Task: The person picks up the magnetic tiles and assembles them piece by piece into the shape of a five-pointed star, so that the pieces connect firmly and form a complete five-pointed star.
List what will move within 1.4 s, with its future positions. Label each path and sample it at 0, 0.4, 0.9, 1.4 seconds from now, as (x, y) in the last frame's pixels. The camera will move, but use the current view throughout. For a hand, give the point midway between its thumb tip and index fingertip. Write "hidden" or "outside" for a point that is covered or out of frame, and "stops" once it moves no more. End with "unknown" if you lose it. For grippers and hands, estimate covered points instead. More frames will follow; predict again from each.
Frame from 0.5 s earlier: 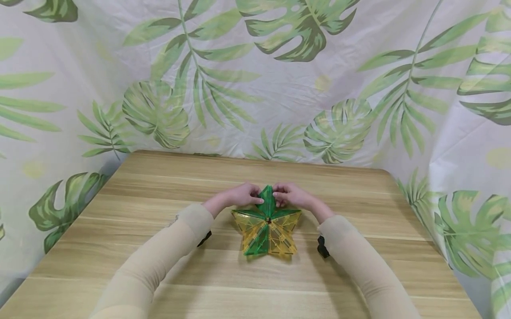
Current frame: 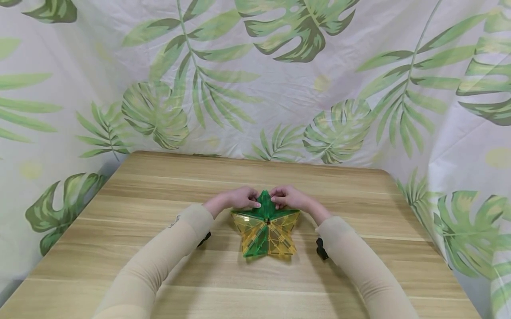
left hand: (251, 205) (249, 203) (231, 206) (229, 209)
right hand: (260, 197) (261, 197) (282, 206) (286, 209)

